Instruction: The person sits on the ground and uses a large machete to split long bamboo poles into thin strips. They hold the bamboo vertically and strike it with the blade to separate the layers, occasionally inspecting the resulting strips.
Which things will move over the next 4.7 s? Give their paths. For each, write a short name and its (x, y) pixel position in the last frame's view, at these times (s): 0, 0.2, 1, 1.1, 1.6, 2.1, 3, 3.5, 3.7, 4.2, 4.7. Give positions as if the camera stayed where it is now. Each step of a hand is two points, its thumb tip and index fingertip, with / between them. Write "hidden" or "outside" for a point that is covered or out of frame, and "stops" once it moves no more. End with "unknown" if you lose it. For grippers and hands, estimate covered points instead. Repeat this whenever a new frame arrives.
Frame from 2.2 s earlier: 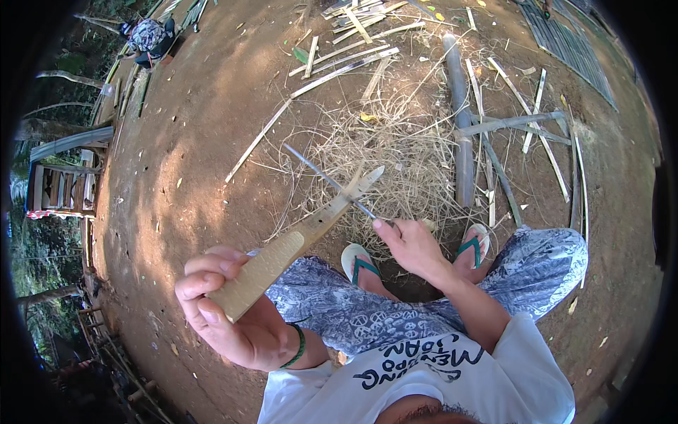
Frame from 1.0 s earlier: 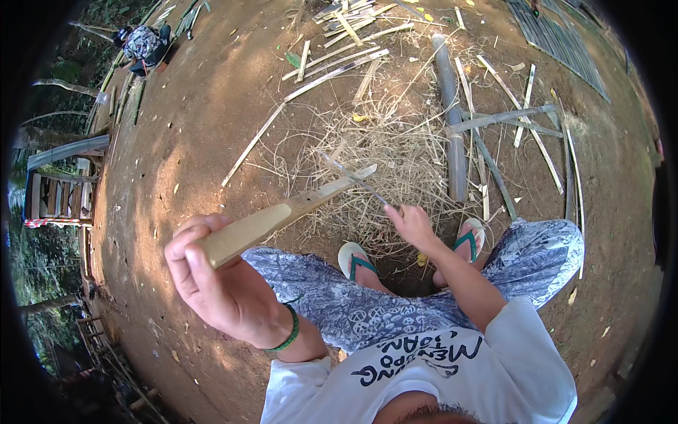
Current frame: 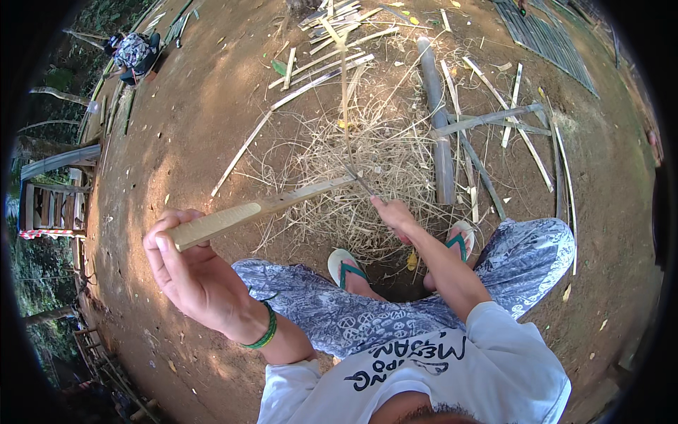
machete with red handle: (370, 193) (322, 189) (348, 197) (380, 195) (347, 188) (377, 197) (314, 232) (294, 249) (303, 241) (285, 272) (291, 276)
flat bamboo strip: (284, 199) (285, 203) (285, 204) (294, 195) (285, 205) (286, 225) (309, 271) (317, 266) (325, 270) (327, 252) (316, 248)
left hand: (155, 244)/(167, 218) (157, 251)/(170, 228) (167, 243)/(167, 223) (164, 219)/(163, 195) (155, 225)/(198, 225) (136, 274)/(188, 270) (257, 353)/(249, 324) (269, 367)/(262, 336) (284, 372)/(276, 341) (277, 373)/(272, 349) (260, 375)/(259, 347)
right hand: (375, 195)/(387, 220) (346, 210)/(365, 227) (362, 209)/(376, 218) (387, 202)/(401, 213) (360, 206)/(373, 222) (383, 198)/(388, 222) (355, 281)/(367, 280) (352, 291)/(368, 285) (356, 281)/(373, 277) (356, 296)/(370, 294) (354, 304)/(365, 293)

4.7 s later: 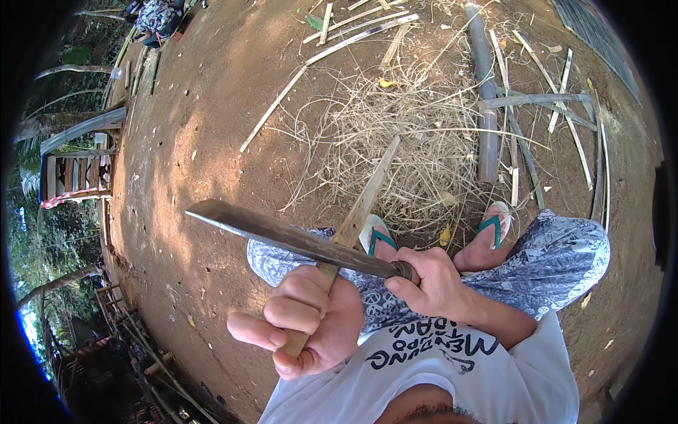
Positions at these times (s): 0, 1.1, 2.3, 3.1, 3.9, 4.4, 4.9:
machete with red handle: (318, 249) (390, 186) (403, 167) (415, 159) (437, 149) (427, 173) (372, 278)
flat bamboo strip: (351, 229) (357, 228) (348, 210) (355, 217) (322, 315) (374, 299) (444, 290)
left hand: (274, 371)/(276, 339) (289, 374)/(288, 341) (258, 346)/(257, 316) (208, 283)/(227, 262) (340, 354)/(290, 316) (405, 321)/(357, 325) (424, 332)/(418, 339)
right hand: (384, 286)/(396, 273) (417, 217)/(430, 226) (417, 182)/(431, 199) (410, 160)/(417, 185) (467, 285)/(452, 284) (481, 341)/(479, 315) (472, 376)/(494, 335)

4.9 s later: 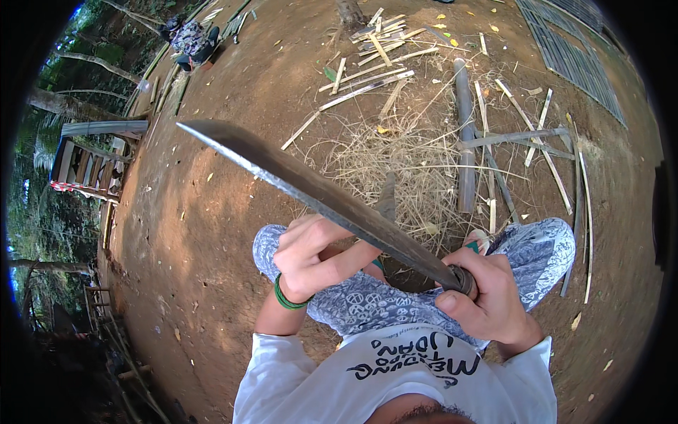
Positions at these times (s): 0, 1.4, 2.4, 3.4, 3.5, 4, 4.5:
machete with red handle: (344, 210) (368, 239) (366, 209) (361, 204) (340, 217) (307, 232) (334, 219)
flat bamboo strip: (386, 207) (395, 228) (360, 205) (356, 215) (346, 216) (330, 223) (323, 219)
left hand: (378, 248)/(370, 239) (374, 302)/(385, 291) (366, 251)/(355, 230) (307, 266)/(304, 260) (296, 259)/(289, 254) (287, 257)/(280, 253) (272, 252)/(263, 247)
right hand: (427, 303)/(443, 273) (440, 300)/(462, 296) (418, 253)/(443, 263) (389, 232)/(410, 249) (372, 245)/(395, 259) (358, 254)/(379, 266) (370, 238)/(384, 251)

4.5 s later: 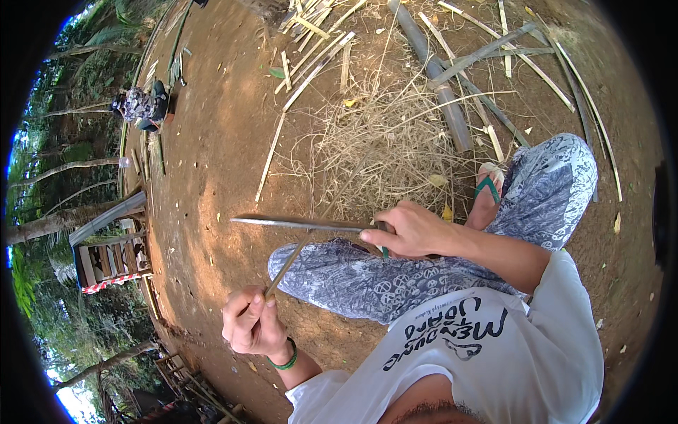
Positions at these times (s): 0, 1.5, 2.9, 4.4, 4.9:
machete with red handle: (326, 225) (364, 163) outside (333, 116) (341, 90)
flat bamboo strip: (303, 243) (253, 265) (320, 60) (283, 96) (324, 105)
left hand: (268, 295)/(256, 295) (228, 292)/(216, 297) (373, 181)/(335, 162) (324, 145)/(327, 135) (365, 185)/(350, 150)
right hand: (367, 231)/(392, 233) (365, 179)/(375, 193) (313, 39)/(321, 31) (378, 99)/(377, 86) (396, 83)/(400, 75)

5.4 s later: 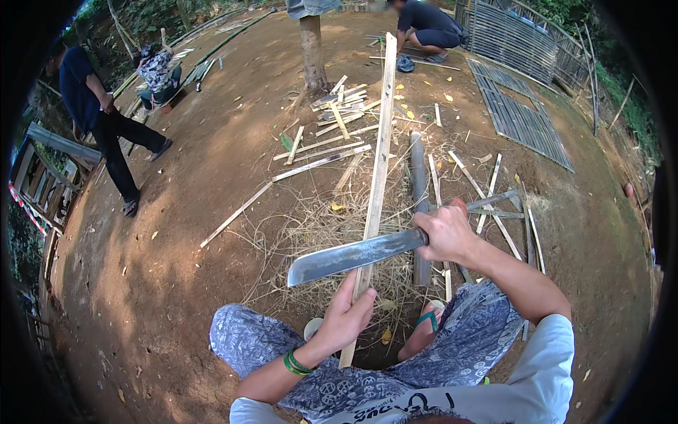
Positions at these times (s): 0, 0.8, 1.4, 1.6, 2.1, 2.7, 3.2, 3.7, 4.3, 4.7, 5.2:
machete with red handle: (376, 248) (401, 224) (388, 227) (399, 193) (430, 141) (376, 203) (369, 214) (378, 255) (425, 164) (460, 146) (422, 140)
flat bamboo strip: (375, 201) (396, 212) (370, 231) (364, 238) (344, 234) (362, 232) (343, 234) (355, 235) (362, 263) (365, 265) (372, 255)
left hand: (375, 292)/(368, 260) (374, 323)/(370, 290) (353, 362)/(348, 332) (345, 373)/(343, 349) (337, 347)/(346, 327) (353, 318)/(364, 292) (342, 328)/(353, 304) (344, 341)/(357, 319) (331, 381)/(347, 364) (324, 402)/(334, 386) (341, 363)/(359, 350)
right hand: (425, 231)/(430, 227) (444, 219)/(445, 211) (431, 213)/(433, 210) (443, 195)/(442, 192) (449, 180)/(453, 183) (417, 217)/(420, 214) (421, 226)/(422, 220) (420, 225)/(421, 223) (450, 193)/(452, 192) (468, 175)/(473, 180) (411, 174)/(413, 186)

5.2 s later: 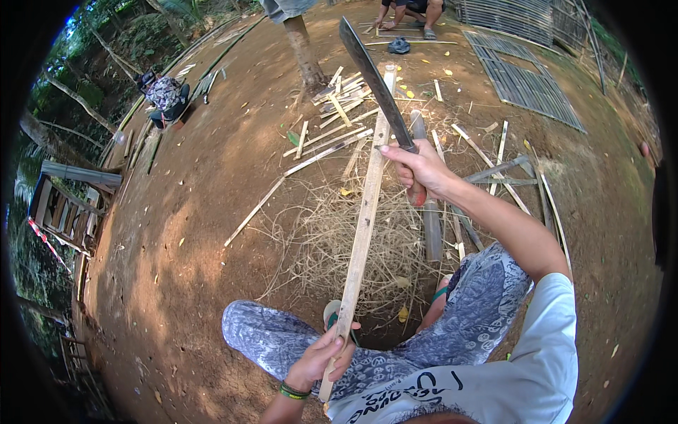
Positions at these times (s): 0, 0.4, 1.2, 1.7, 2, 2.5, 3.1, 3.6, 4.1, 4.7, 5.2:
machete with red handle: (392, 114) (356, 130) (353, 168) (350, 241) (356, 197) (405, 127) (454, 124) (366, 192) (338, 246) (333, 215) (350, 216)
flat bamboo strip: (363, 231) (353, 233) (353, 216) (346, 214) (348, 221) (358, 248) (341, 239) (339, 233) (320, 201) (332, 207) (338, 213)
left hand: (338, 337)/(357, 325) (345, 299)/(358, 275) (361, 276)/(351, 251) (355, 265)/(354, 255) (354, 284)/(339, 251) (343, 348)/(338, 320) (333, 362)/(333, 337) (328, 333)/(345, 314) (322, 264)/(333, 244) (333, 264)/(345, 239) (334, 289)/(348, 267)
right hand: (385, 149)/(392, 160) (379, 171)/(391, 177) (408, 192)/(410, 188) (397, 232)/(396, 219) (410, 192)/(412, 185) (440, 150)/(441, 152) (454, 145)/(462, 154) (415, 193)/(419, 192) (388, 232)/(390, 225) (389, 206)/(393, 202) (395, 191)/(401, 191)

